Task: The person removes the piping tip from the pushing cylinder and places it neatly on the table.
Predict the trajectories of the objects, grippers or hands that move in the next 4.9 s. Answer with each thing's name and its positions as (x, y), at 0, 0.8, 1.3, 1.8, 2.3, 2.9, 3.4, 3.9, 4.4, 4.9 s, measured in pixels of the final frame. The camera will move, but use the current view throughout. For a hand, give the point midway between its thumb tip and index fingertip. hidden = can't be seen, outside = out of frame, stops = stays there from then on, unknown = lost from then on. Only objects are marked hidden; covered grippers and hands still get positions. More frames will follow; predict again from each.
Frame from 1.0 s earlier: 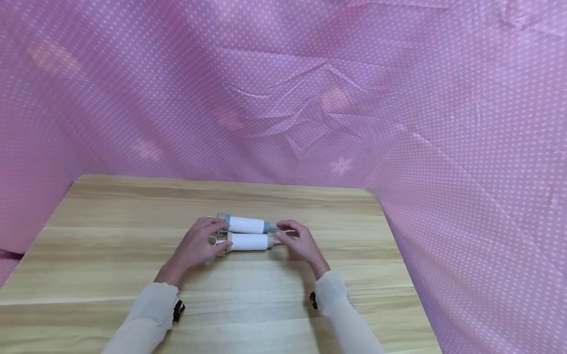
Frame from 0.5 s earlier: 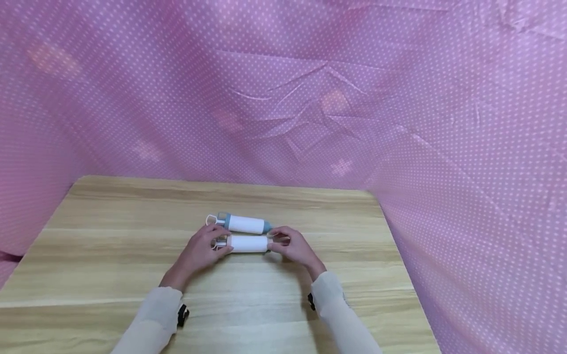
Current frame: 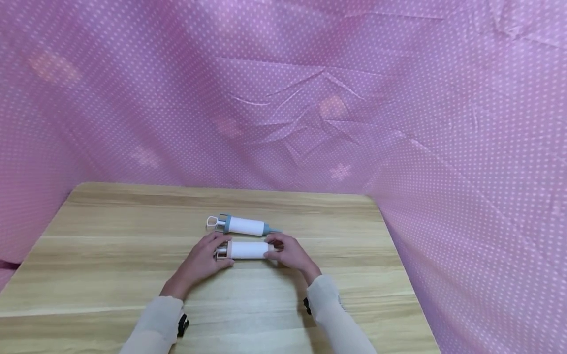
white piping cylinder with pink collar: (247, 250) (242, 251) (243, 246) (244, 244) (242, 239) (240, 236) stops
slender pink piping tip: (280, 250) (275, 250) (279, 246) (280, 243) (280, 238) (278, 235) (280, 237) (278, 235) stops
pink screw ring: (271, 250) (265, 251) (268, 246) (270, 243) (269, 238) (267, 234) stops
left hand: (229, 248) (224, 246) (225, 242) (224, 238) (222, 232) (218, 228) stops
right hand: (260, 248) (259, 248) (263, 243) (263, 239) (262, 235) (261, 233) stops

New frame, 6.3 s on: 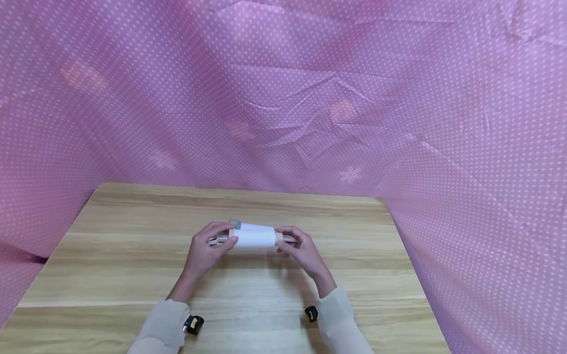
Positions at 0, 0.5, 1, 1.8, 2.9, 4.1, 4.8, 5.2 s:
white piping cylinder with pink collar: (252, 239) (253, 238) (251, 241) (249, 241) (233, 248) (228, 248) (234, 251) (234, 251)
left hand: (231, 232) (231, 232) (229, 233) (230, 235) (216, 239) (212, 240) (216, 233) (228, 230)

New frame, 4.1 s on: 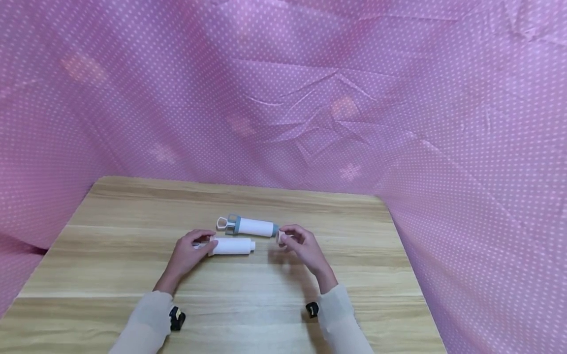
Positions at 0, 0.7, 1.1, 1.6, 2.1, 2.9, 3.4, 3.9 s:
white piping cylinder with pink collar: (230, 246) (246, 248) stops
slender pink piping tip: (291, 237) (289, 234) (287, 230) (279, 229) (272, 230) (269, 232) stops
pink screw ring: (282, 237) (280, 234) (278, 230) (269, 229) (263, 230) (261, 233) stops
left hand: (212, 236) (217, 230) (229, 228) (248, 231) (255, 232) stops
right hand: (276, 233) (274, 231) (273, 227) (265, 226) (260, 227) (257, 231) (260, 232) (263, 234)

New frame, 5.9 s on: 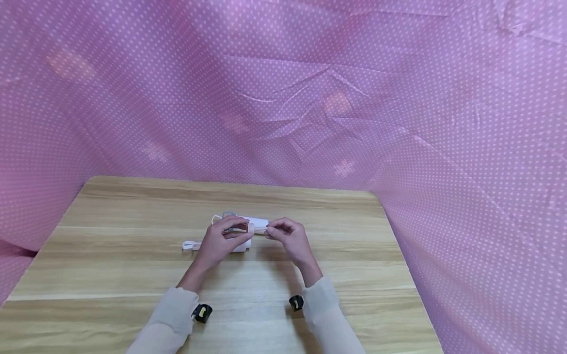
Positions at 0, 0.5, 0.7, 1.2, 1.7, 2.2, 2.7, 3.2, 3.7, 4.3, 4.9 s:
slender pink piping tip: (261, 229) (260, 230) (260, 229) (255, 228) (252, 230) (248, 230) (246, 230) (247, 231) (250, 230) (253, 226) (260, 226)
pink screw ring: (251, 228) (252, 229) (253, 229) (253, 228) (254, 229) (254, 230) (252, 228) (254, 230) (258, 228) (263, 226) (271, 226)
left hand: (246, 228) (247, 229) (248, 229) (248, 228) (249, 229) (249, 228) (247, 227) (248, 227) (252, 227) (255, 225) (256, 221)
right hand: (265, 228) (262, 229) (262, 228) (260, 229) (258, 231) (255, 232) (253, 230) (254, 227) (255, 226) (259, 223) (266, 222)

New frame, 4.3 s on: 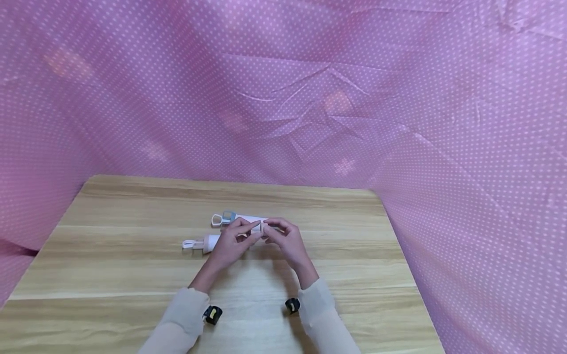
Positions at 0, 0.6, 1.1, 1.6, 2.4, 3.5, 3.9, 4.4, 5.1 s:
slender pink piping tip: (254, 229) (262, 228) (266, 228) (269, 229) (276, 241) (279, 245) stops
pink screw ring: (265, 228) (273, 228) (282, 228) (287, 231) (292, 239) (295, 243) stops
left hand: (256, 228) (258, 223) (258, 224) (260, 227) (266, 237) (271, 243) (271, 242) stops
right hand: (260, 225) (268, 224) (276, 222) (283, 226) (288, 237) stops

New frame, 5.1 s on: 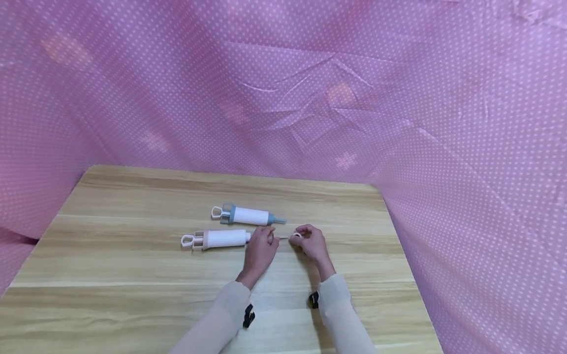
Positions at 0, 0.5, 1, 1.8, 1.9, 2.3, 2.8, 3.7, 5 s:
left hand: (273, 231) (267, 222) (247, 209) (230, 202) stops
right hand: (289, 234) (289, 229) (281, 219) (272, 214) (272, 214) (271, 215) (268, 217) (268, 213) (273, 214)

